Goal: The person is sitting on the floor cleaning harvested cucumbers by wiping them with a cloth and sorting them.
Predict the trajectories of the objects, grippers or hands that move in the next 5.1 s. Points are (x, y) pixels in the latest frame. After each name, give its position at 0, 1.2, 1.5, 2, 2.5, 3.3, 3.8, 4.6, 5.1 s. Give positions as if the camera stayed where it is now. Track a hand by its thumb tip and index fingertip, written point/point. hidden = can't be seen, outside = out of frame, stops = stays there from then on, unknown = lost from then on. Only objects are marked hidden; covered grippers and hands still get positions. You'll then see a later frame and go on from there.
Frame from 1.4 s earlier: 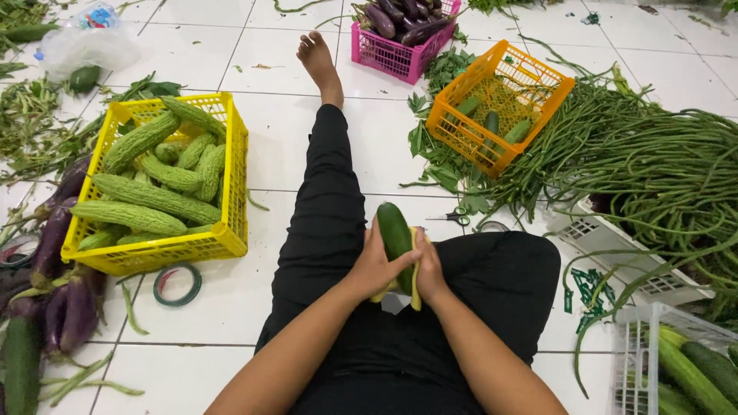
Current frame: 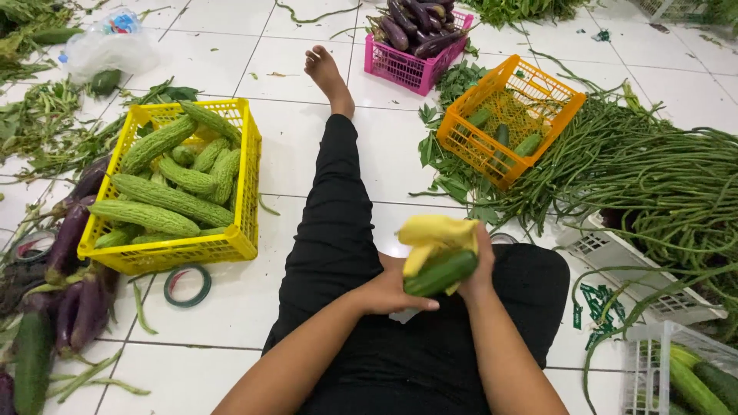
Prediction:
dark green cucumber: (441, 273) (421, 271) (415, 269) (414, 270) (400, 264) (399, 229) (443, 257) (426, 253) (432, 253)
yellow cloth: (438, 237) (433, 250) (429, 247) (427, 249) (412, 216) (419, 290) (446, 215) (442, 212) (467, 213)
left hand: (439, 305)/(425, 294) (417, 298)/(413, 284) (412, 289)/(405, 266) (409, 288)/(403, 271) (409, 274)/(403, 220) (415, 231)/(407, 229) (448, 285)/(435, 244) (424, 256)/(421, 237) (431, 264)/(422, 240)
right hand: (467, 220)/(457, 223) (463, 228)/(446, 243) (432, 229)/(432, 237) (439, 226)/(435, 235) (391, 246)/(408, 206) (428, 234)/(412, 255) (493, 228)/(470, 218) (465, 224)/(466, 203) (501, 219)/(492, 206)

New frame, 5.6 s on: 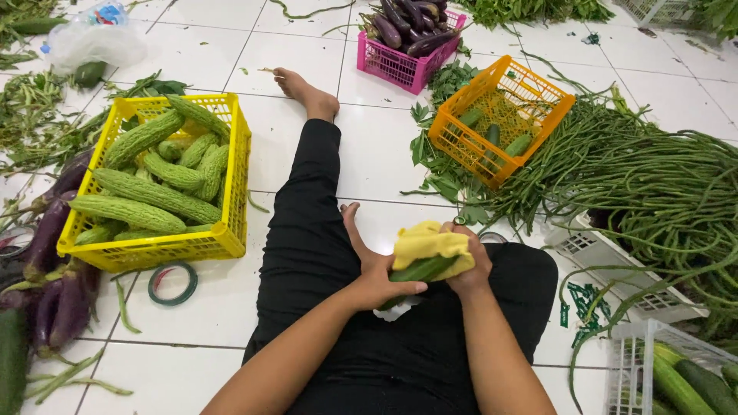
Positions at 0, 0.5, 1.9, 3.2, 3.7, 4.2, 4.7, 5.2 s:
dark green cucumber: (424, 269) (425, 265) (402, 250) (404, 235) (425, 276) (435, 276) (421, 266) (366, 221)
yellow cloth: (431, 244) (431, 239) (429, 211) (410, 258) (436, 248) (450, 243) (431, 230) (377, 225)
left hand: (421, 287)/(413, 262) (425, 282)/(418, 264) (409, 259)/(402, 242) (412, 254)/(394, 210) (422, 301)/(419, 277) (433, 300)/(426, 295) (425, 290)/(415, 284) (366, 227)/(364, 225)
right hand: (469, 241)/(454, 234) (471, 230)/(452, 239) (419, 232)/(440, 202) (444, 232)/(407, 223) (476, 234)/(455, 232) (493, 241)/(462, 227) (458, 228)/(449, 221) (381, 264)/(378, 233)

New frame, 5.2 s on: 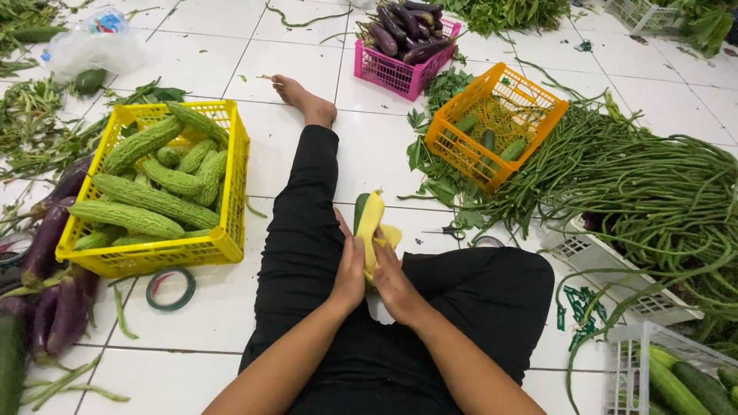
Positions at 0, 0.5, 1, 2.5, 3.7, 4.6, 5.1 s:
dark green cucumber: (361, 225) (417, 267) (390, 245) (406, 268) (414, 273) stops
yellow cloth: (372, 228) (440, 229) (410, 266) (427, 248) (420, 246) stops
left hand: (361, 231)/(360, 229) (406, 292)/(406, 257) (396, 257)/(374, 232) (410, 288)/(397, 264) (413, 299)/(407, 290) stops
right hand: (377, 267)/(374, 237) (476, 229)/(455, 216) (428, 231)/(427, 229) (420, 228)/(422, 230) (454, 230)/(440, 230) (442, 237)/(435, 231) (436, 232)/(431, 228)

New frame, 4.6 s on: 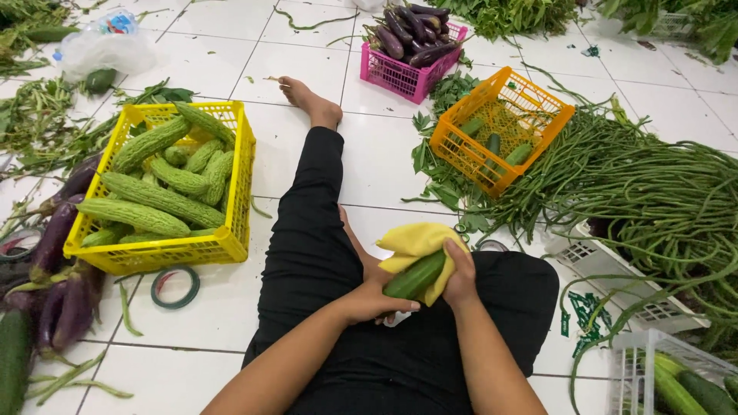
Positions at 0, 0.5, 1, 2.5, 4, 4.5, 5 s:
yellow cloth: (424, 246) (422, 247) (419, 241) (422, 252) (411, 278) (429, 251) (440, 248)
left hand: (416, 306)/(409, 291) (416, 307)/(410, 290) (417, 303)/(417, 287) (418, 314)/(413, 296) (418, 275)/(400, 248) (426, 291)/(400, 250) (418, 284)/(408, 298)
right hand: (449, 241)/(441, 235) (443, 236)/(437, 232) (448, 241)/(438, 234) (450, 238)/(440, 238) (447, 240)/(408, 244) (452, 238)/(441, 237) (486, 238)/(461, 233)

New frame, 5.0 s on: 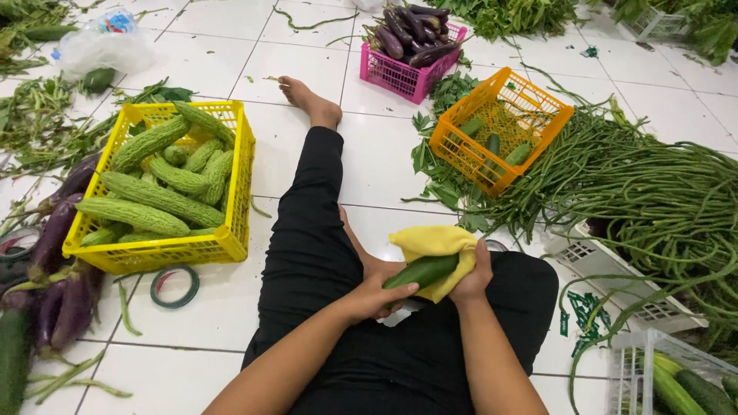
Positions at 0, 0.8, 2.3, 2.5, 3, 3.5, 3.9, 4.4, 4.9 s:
dark green cucumber: (422, 272) (415, 270) (411, 270) (384, 262) (422, 268) (385, 254) (407, 259) (416, 275) (418, 275)
yellow cloth: (439, 248) (431, 247) (434, 240) (406, 222) (436, 245) (408, 282) (406, 247) (436, 242) (430, 249)
left hand: (418, 283)/(407, 298) (418, 295)/(409, 292) (417, 297)/(411, 285) (404, 281)/(397, 269) (413, 297)/(410, 268) (391, 256)/(381, 237) (413, 287)/(402, 238) (411, 288)/(413, 274) (412, 295)/(412, 284)
right hand: (485, 238)/(460, 233) (456, 236)/(447, 236) (428, 234)/(436, 226) (389, 258)/(400, 221) (463, 227)/(453, 224) (402, 246)/(393, 241) (412, 245)/(414, 239) (468, 238)/(455, 234) (464, 234)/(442, 231)

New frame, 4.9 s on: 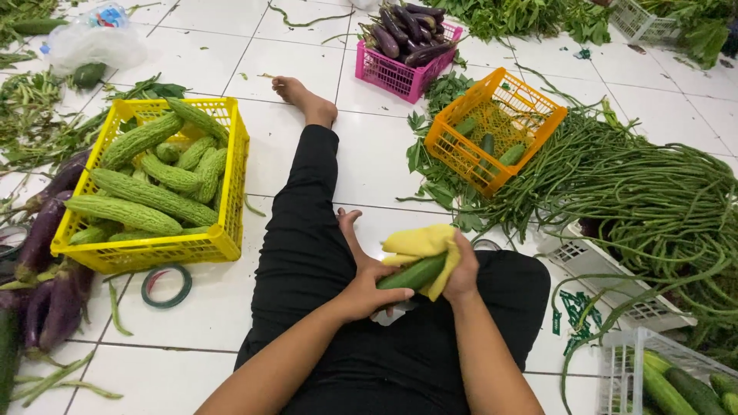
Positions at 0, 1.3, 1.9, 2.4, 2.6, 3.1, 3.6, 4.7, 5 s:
dark green cucumber: (414, 273) (404, 271) (403, 273) (370, 212) (393, 266) (391, 265) (428, 281) (413, 263) (408, 275)
yellow cloth: (426, 247) (424, 260) (423, 246) (383, 235) (410, 226) (406, 224) (442, 224) (420, 230) (422, 246)
left hand: (408, 293)/(407, 281) (406, 280)/(395, 275) (409, 291)/(400, 273) (349, 228)/(366, 215) (392, 268)/(390, 248) (388, 250)/(389, 244) (439, 321)/(419, 275) (417, 284)/(409, 231) (412, 294)/(397, 265)
right hand: (459, 231)/(438, 229) (426, 230)/(433, 233) (414, 239)/(420, 232) (365, 291)/(381, 240) (411, 256)/(431, 216) (414, 258)/(419, 223) (490, 235)/(469, 209) (461, 246)/(436, 232) (435, 244)/(429, 240)

